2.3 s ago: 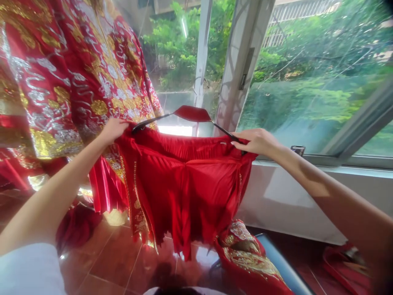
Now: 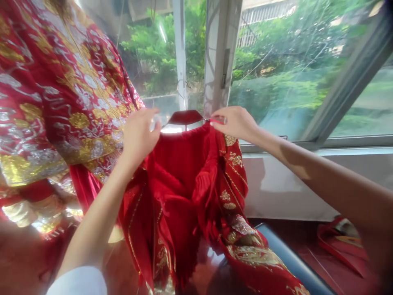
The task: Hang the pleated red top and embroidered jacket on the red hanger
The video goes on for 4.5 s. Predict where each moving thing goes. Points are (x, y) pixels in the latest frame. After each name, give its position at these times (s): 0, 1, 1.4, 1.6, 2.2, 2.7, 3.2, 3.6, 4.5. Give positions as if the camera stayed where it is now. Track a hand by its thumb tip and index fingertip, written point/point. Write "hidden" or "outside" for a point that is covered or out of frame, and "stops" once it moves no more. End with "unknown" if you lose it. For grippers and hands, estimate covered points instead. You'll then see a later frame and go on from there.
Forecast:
red pleated garment with drawstring: (184, 188) (189, 181) (190, 184) (191, 184) (191, 180) (193, 180) (191, 183) (197, 177) (196, 177)
left hand: (164, 123)/(166, 115) (136, 135)/(139, 135) (166, 124)/(163, 134) (154, 127)/(154, 133) (147, 135)/(150, 141) (156, 123)/(151, 134) (160, 124)/(157, 140) (165, 125)/(162, 141) (161, 125)/(150, 135)

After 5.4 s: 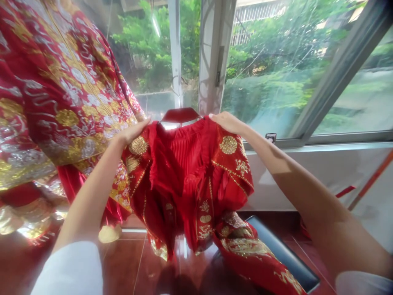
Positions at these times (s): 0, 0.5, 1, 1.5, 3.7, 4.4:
left hand: (151, 117)/(155, 125) (161, 178)/(154, 177) (175, 186)/(178, 184) (179, 188)/(180, 188) (188, 233)/(190, 239) (186, 222)/(187, 229)
right hand: (206, 114)/(219, 125) (197, 173)/(203, 180) (197, 191)/(199, 198) (185, 189)/(187, 195) (184, 229)/(192, 238) (181, 187)/(179, 194)

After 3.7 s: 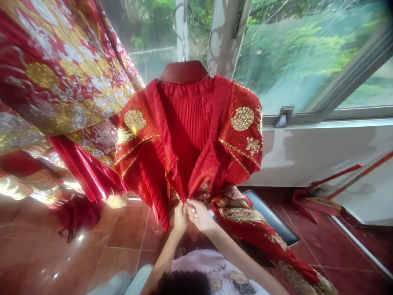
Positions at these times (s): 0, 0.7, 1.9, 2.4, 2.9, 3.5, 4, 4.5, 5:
left hand: (187, 203)/(190, 207) (186, 193)/(187, 199) (178, 169)/(184, 178) (172, 174)/(177, 183) (167, 175)/(171, 183) (181, 184)/(183, 183) (183, 170)/(182, 170) (179, 175)/(173, 177) (166, 184)/(159, 182)
right hand: (184, 199)/(191, 206) (181, 160)/(180, 167) (181, 185)/(180, 190) (194, 164)/(191, 170) (187, 177)/(187, 188) (181, 176)/(176, 179) (184, 180)/(182, 188) (182, 180)/(181, 191) (183, 179)/(185, 192)

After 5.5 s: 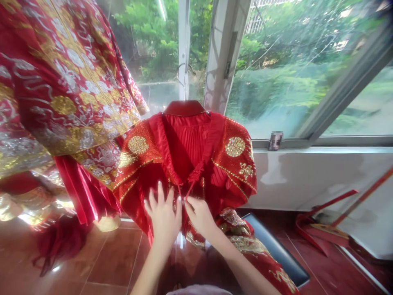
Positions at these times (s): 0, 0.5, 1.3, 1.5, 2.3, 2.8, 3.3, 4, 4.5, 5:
left hand: (179, 198)/(178, 191) (181, 194)/(185, 196) (123, 147)/(122, 154) (127, 149)/(126, 154) (184, 159)/(184, 162) (183, 150)/(183, 146) (157, 138)/(158, 139) (184, 135)/(183, 138) (183, 136)/(184, 138) (173, 136)/(176, 139)

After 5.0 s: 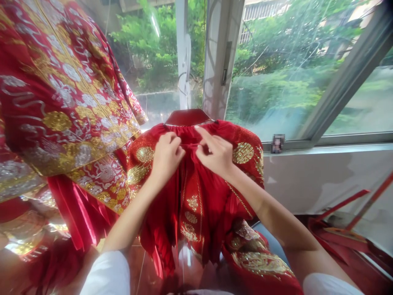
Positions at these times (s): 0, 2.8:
red pleated garment with drawstring: (194, 188) (194, 167)
left hand: (178, 148)/(180, 150) (173, 204)/(176, 200)
right hand: (201, 145)/(193, 130) (242, 203)/(233, 196)

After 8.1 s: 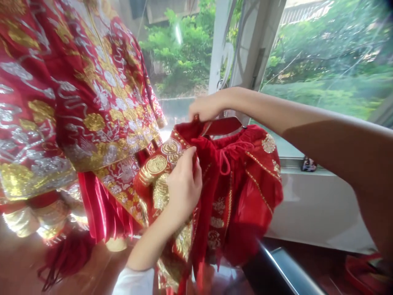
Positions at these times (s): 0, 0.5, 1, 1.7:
red pleated garment with drawstring: (236, 193) (236, 193) (236, 193) (255, 212)
red and gold embroidered jacket: (169, 193) (184, 195) stops
left hand: (190, 161)/(191, 147) (214, 151)/(216, 141) (191, 131)/(188, 138) (202, 131)/(204, 133)
right hand: (200, 122)/(198, 129) (201, 128)/(197, 132) (197, 127)/(188, 126) (230, 133)/(225, 131)

